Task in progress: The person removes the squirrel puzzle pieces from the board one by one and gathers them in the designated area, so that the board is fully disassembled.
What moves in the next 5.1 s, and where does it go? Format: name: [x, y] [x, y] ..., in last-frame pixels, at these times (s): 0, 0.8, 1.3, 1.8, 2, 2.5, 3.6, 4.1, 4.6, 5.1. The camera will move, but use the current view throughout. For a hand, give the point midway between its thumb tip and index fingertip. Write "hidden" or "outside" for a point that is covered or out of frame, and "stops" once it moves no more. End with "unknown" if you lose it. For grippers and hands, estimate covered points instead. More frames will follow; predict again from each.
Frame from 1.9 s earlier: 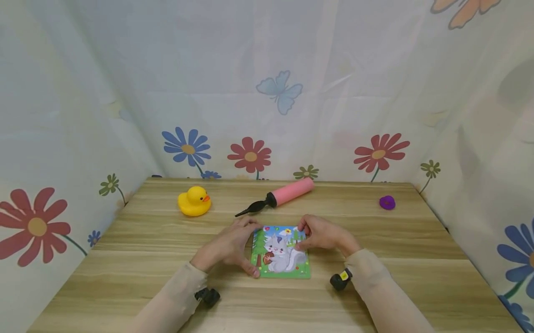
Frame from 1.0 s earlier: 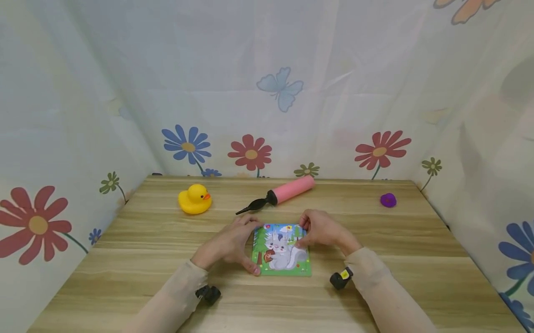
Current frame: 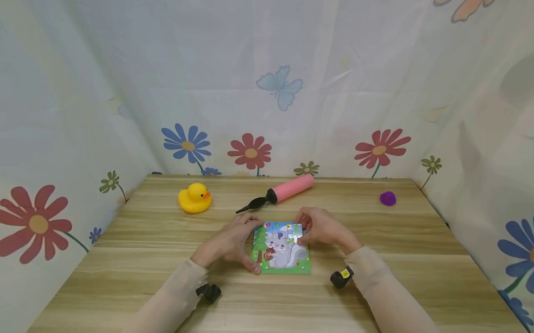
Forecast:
puzzle piece with sky and trees: [296, 231] [296, 230] [300, 222] [332, 210] [348, 209] [383, 213] [378, 234] stops
right hand: [292, 231] [293, 229] [296, 221] [326, 210] [343, 209] [375, 212] [372, 231] [371, 233] [371, 232] [373, 225]

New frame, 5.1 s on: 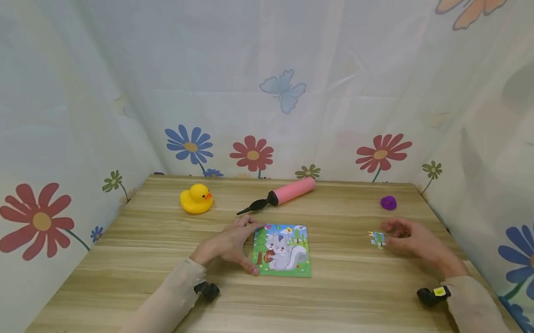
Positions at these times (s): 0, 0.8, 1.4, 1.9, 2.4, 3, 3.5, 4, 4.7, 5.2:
right hand: [374, 228] [343, 197] [310, 213] [295, 232] [290, 242] stops

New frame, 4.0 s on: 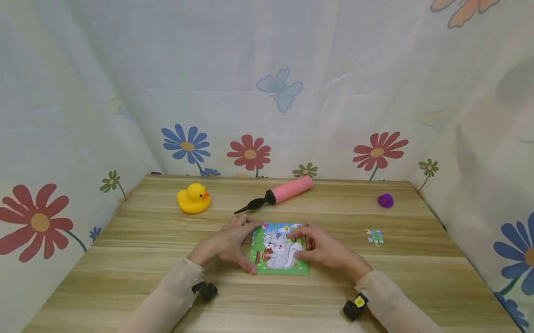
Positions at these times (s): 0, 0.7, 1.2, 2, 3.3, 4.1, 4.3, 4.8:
puzzle piece with white squirrel tail: [295, 247] [294, 245] [293, 245] [295, 246] [294, 246] [309, 229] [320, 223] [352, 214]
right hand: [285, 244] [283, 243] [285, 243] [286, 245] [286, 244] [300, 226] [311, 221] [342, 212]

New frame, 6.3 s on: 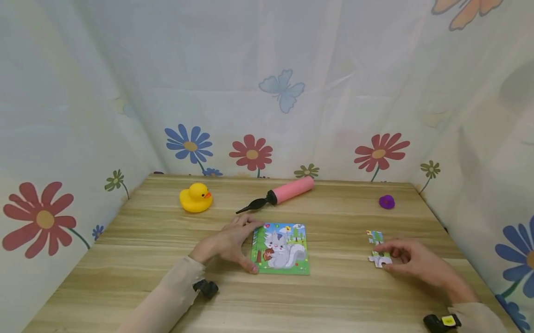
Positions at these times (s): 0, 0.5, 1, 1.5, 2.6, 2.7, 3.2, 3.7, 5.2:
right hand: [370, 255] [371, 256] [369, 256] [371, 243] [344, 213] [339, 212] [316, 217] [295, 234] [289, 257]

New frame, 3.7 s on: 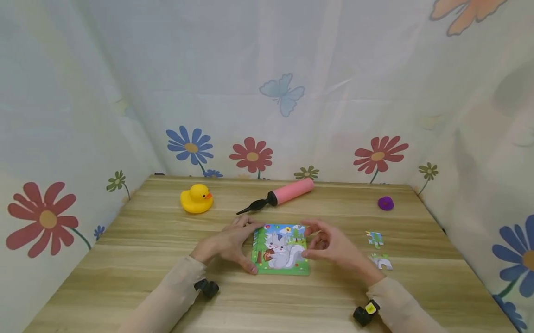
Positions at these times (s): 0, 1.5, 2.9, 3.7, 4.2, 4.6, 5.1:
puzzle piece with grass and white fur: [298, 261] [297, 259] [301, 253] [317, 242] [351, 233] [374, 244] [387, 267]
right hand: [296, 235] [289, 257] [294, 249] [310, 238] [342, 230] [365, 241] [378, 260]

